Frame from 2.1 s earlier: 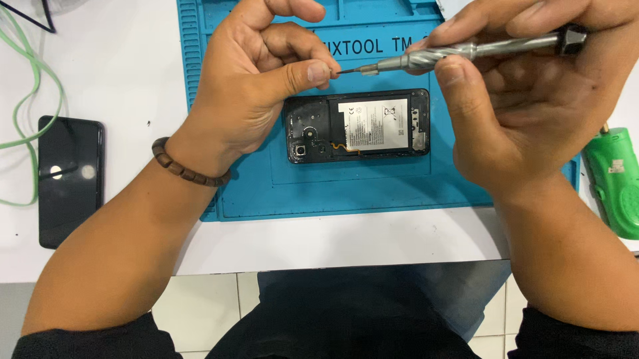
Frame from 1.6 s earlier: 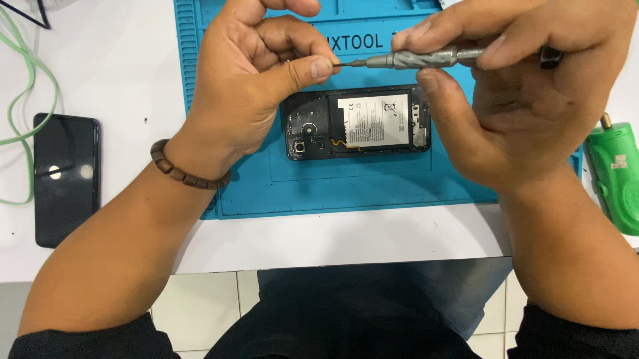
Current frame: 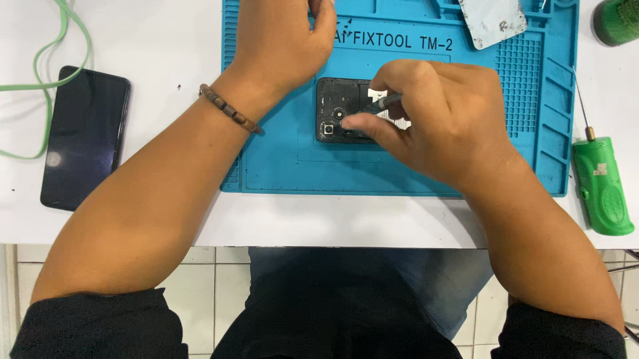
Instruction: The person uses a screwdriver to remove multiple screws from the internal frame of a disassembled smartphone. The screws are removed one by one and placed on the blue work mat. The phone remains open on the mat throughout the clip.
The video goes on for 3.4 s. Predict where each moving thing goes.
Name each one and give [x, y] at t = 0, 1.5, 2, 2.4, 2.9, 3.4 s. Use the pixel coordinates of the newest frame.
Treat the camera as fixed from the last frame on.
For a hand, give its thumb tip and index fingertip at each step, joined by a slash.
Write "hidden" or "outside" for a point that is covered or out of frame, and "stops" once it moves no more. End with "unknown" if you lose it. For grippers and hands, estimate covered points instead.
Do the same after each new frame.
silver precision screwdriver: [387, 101] [400, 93] [406, 94] [415, 87] [489, 28] [498, 30]
right hand: [352, 112]/[386, 83] [368, 98]/[392, 73] [377, 99]/[397, 73] [393, 84]/[420, 54] [464, 26]/outside [475, 26]/outside

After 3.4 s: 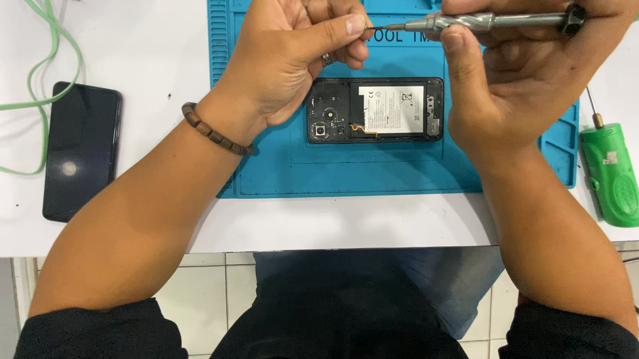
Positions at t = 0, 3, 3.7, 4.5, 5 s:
silver precision screwdriver: [479, 23] [375, 46] [377, 38] [374, 45] [370, 48]
left hand: [361, 22]/[362, 23] [298, 15]/[288, 23] [316, 22]/[312, 29] unknown
right hand: [456, 19]/outside [366, 66]/[363, 35] [370, 61]/[373, 37] [358, 63]/[361, 36] [345, 68]/[360, 30]

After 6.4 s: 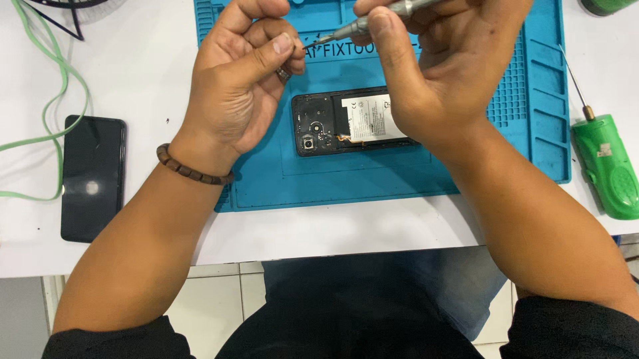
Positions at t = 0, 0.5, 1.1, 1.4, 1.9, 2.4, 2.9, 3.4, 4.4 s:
silver precision screwdriver: [401, 8] [399, 13] [400, 15] [382, 25] [351, 57] [344, 61] [341, 78] [355, 72] [344, 76]
left hand: [289, 40]/[284, 12] [295, 45]/[288, 23] [296, 46]/[287, 25] [301, 48]/[289, 30] [301, 84]/[296, 53] [312, 161]/[319, 82] [315, 160]/[328, 70] [303, 81]/[301, 53] [301, 35]/[294, 42]
right hand: [377, 10]/outside [376, 14]/outside [378, 19]/outside [352, 38]/outside [335, 77]/[337, 29] [332, 85]/[325, 29] [314, 99]/[324, 57] [353, 85]/[347, 65] [335, 96]/[333, 62]

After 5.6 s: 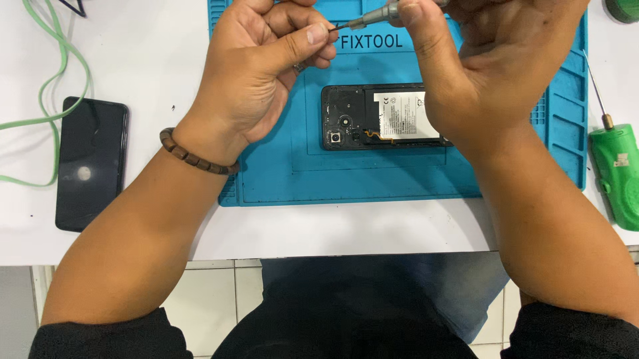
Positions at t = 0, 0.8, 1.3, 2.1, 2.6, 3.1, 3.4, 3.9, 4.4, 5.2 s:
silver precision screwdriver: [411, 7] [416, 13] [385, 37] [367, 56] [362, 53] [371, 41] [367, 44] [354, 56] [376, 42] outside
left hand: [322, 34]/[316, 8] [336, 52]/[324, 23] [313, 82]/[314, 72] [321, 94]/[321, 87] [310, 46]/[305, 37] [331, 44]/[323, 47] [324, 34]/[315, 44] [311, 34]/[309, 38] [313, 38]/[315, 21] [326, 28]/outside
right hand: [409, 1]/outside [381, 21]/[405, 6] [368, 54]/[373, 30] [335, 75]/[350, 28] [350, 71]/[352, 37] [337, 56]/[358, 22] [336, 57]/[358, 23] [338, 68]/[345, 30] [352, 59]/[369, 14] outside

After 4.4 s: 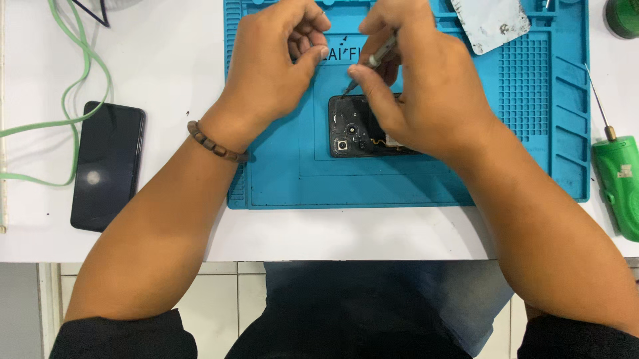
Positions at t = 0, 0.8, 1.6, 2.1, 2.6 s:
silver precision screwdriver: [382, 52] [442, 1] [420, 14] [385, 56] [370, 69]
left hand: [322, 47]/[325, 31] [335, 38]/[328, 12] [338, 40]/[325, 15] [310, 26]/[311, 14] [315, 37]/[311, 40]
right hand: [360, 67]/[376, 25] outside [386, 29]/outside [363, 76]/[375, 28] [356, 90]/[357, 45]

